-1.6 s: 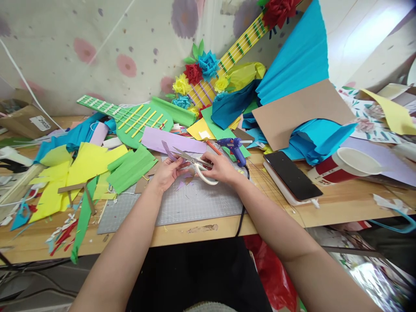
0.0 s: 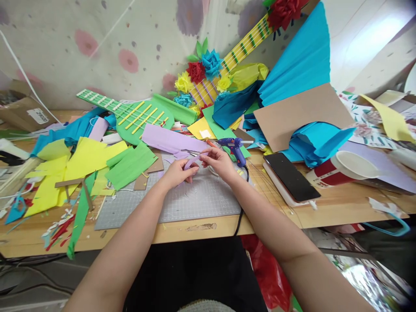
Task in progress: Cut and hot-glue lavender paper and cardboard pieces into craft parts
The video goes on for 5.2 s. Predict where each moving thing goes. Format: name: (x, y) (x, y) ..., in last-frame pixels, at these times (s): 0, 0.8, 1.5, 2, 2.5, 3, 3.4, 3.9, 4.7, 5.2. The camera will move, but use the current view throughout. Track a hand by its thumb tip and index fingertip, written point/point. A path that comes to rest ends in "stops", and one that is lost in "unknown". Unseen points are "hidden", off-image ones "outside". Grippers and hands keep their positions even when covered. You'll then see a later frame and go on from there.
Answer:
blue hot glue gun: (233, 146) (233, 146) (233, 146) (233, 146) (233, 146) (232, 144) (231, 137) (217, 149) (213, 152) (214, 152)
small curved lavender paper piece: (190, 163) (191, 162) (183, 161) (183, 158) (176, 154) (179, 158) (180, 162) (180, 163) stops
left hand: (200, 170)/(196, 169) (198, 161)/(194, 165) (186, 149)/(192, 158) (185, 149)/(186, 155) (177, 147)/(174, 153) (184, 149)/(179, 156) (186, 151)/(181, 158) (185, 152)/(180, 158) (187, 156)/(183, 160) (188, 157)/(183, 161)
right hand: (200, 155)/(201, 153) (204, 152)/(208, 150) (199, 159)/(206, 164) (195, 165)/(202, 169) (212, 156)/(217, 160) (227, 153)/(235, 154) (227, 143)/(225, 150) (212, 154)/(218, 162) (210, 158)/(219, 163) (210, 157)/(220, 162)

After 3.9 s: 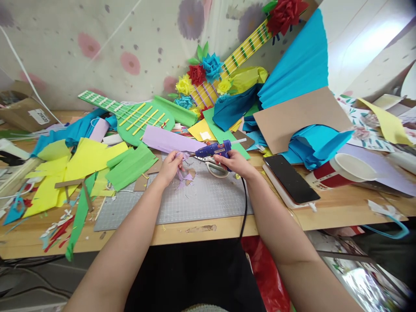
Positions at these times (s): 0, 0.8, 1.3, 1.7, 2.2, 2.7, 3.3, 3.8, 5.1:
blue hot glue gun: (217, 151) (214, 153) (215, 153) (215, 153) (214, 155) (237, 139) (234, 144) (233, 147) (233, 147)
small curved lavender paper piece: (180, 165) (179, 168) (180, 168) (180, 167) (180, 166) (181, 160) (179, 162) (182, 163) (187, 170)
left hand: (185, 154)/(181, 160) (188, 157)/(183, 161) (189, 158)/(184, 162) (189, 159)/(184, 162) (187, 159)/(183, 162) (190, 161)/(184, 162) (183, 153)/(186, 156) (184, 152)/(181, 158) (194, 157)/(188, 163)
right hand: (212, 156)/(218, 163) (210, 159)/(219, 165) (211, 159)/(220, 164) (211, 159)/(220, 164) (210, 162)/(220, 166) (233, 142)/(236, 152) (227, 147)/(233, 152) (220, 160)/(231, 163) (198, 162)/(203, 168)

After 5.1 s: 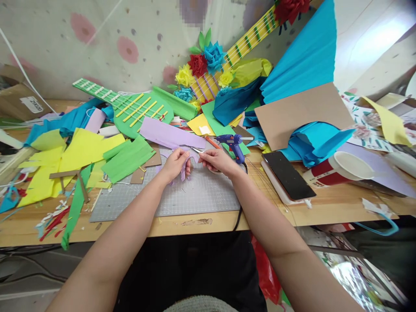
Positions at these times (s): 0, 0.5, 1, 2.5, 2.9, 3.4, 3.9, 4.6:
small curved lavender paper piece: (185, 164) (183, 163) (181, 158) (174, 153) (192, 156) (212, 145) (208, 147) (194, 155)
left hand: (192, 151)/(186, 157) (190, 148)/(184, 154) (187, 145)/(180, 150) (178, 144)/(171, 138) (196, 165)/(190, 142) (194, 174)/(199, 164) (150, 179)/(161, 172) (196, 168)/(189, 166)
right hand: (196, 156)/(201, 163) (198, 150)/(205, 162) (200, 149)/(206, 157) (206, 148)/(202, 153) (195, 155)/(197, 157) (214, 144)/(213, 147) (211, 141)/(210, 148) (195, 148)/(200, 157)

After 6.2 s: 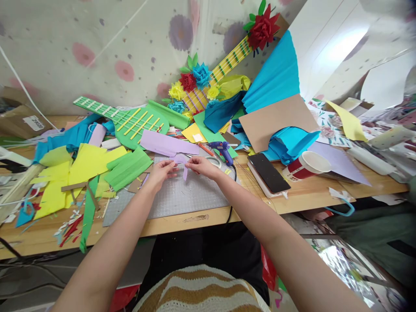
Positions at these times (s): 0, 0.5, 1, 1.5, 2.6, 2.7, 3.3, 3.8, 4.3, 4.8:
lavender paper sheet: (168, 145) (168, 145) (168, 145) (168, 145) (164, 145) (163, 144) (175, 144) (177, 152) (178, 169) (179, 165)
small curved lavender paper piece: (184, 167) (181, 170) (190, 162) (187, 167) (142, 149) (141, 151) (146, 149) (158, 160) (155, 159) (167, 162)
left hand: (177, 162)/(174, 163) (163, 159)/(161, 167) (182, 175)/(183, 165) (156, 171)/(155, 174) (151, 155)/(147, 157) (152, 155)/(147, 157) (150, 153)/(153, 158) (170, 162)/(172, 164) (156, 159)/(163, 161) (171, 164)/(170, 158)
right hand: (185, 165)/(190, 168) (181, 169)/(185, 171) (192, 158)/(195, 162) (188, 164)/(191, 166) (181, 152)/(179, 144) (181, 151)/(179, 147) (184, 151)/(185, 149) (185, 158)/(192, 147) (187, 165)/(178, 161) (191, 158)/(187, 152)

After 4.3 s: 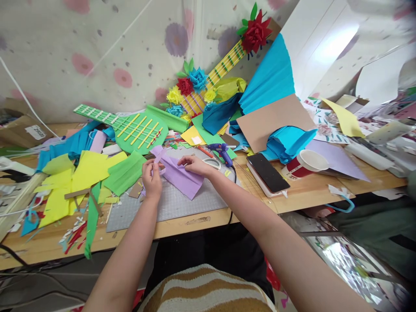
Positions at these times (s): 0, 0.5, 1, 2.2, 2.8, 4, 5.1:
lavender paper sheet: (179, 172) (180, 169) (183, 170) (177, 165) (179, 164) (182, 169) (184, 153)
small curved lavender paper piece: (155, 164) (168, 166) (177, 169) (156, 150) hidden hidden (175, 164)
orange pen: (206, 153) (206, 153) (206, 153) (206, 153) (206, 153) (192, 149) (185, 165)
left hand: (157, 163)/(163, 165) (172, 167)/(170, 162) (173, 165)/(172, 162) (165, 162)/(161, 146) (181, 178)/(183, 170) (169, 162)/(158, 151) (175, 175)/(176, 162)
right hand: (187, 168)/(179, 165) (191, 161)/(186, 155) (184, 169)/(181, 166) (190, 179)/(189, 173) (190, 179)/(187, 177) (187, 151)/(186, 147) (183, 173)/(179, 162)

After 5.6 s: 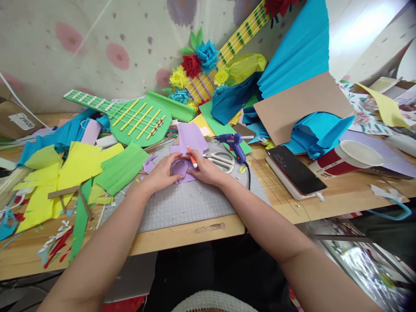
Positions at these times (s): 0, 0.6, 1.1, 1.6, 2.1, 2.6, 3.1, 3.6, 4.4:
small curved lavender paper piece: (181, 159) (180, 159) (180, 158) (180, 159) (158, 147) hidden hidden hidden hidden
small brown cardboard strip: hidden hidden hidden hidden hidden hidden (145, 158) (122, 150) (164, 179)
folded green crepe paper: (122, 168) (122, 168) (122, 168) (122, 168) (122, 168) (122, 168) (121, 156) (110, 158) (111, 154)
left hand: (183, 177)/(184, 154) (182, 176)/(180, 153) (181, 172)/(180, 152) (181, 170)/(181, 152) (157, 148)/(154, 150) unknown
right hand: (188, 172)/(185, 154) (189, 172)/(185, 155) (190, 171)/(184, 156) (190, 172)/(183, 157) (192, 158)/(189, 153) (193, 156)/(190, 153) (193, 158)/(191, 153) (194, 159)/(190, 152) (180, 169)/(183, 156)

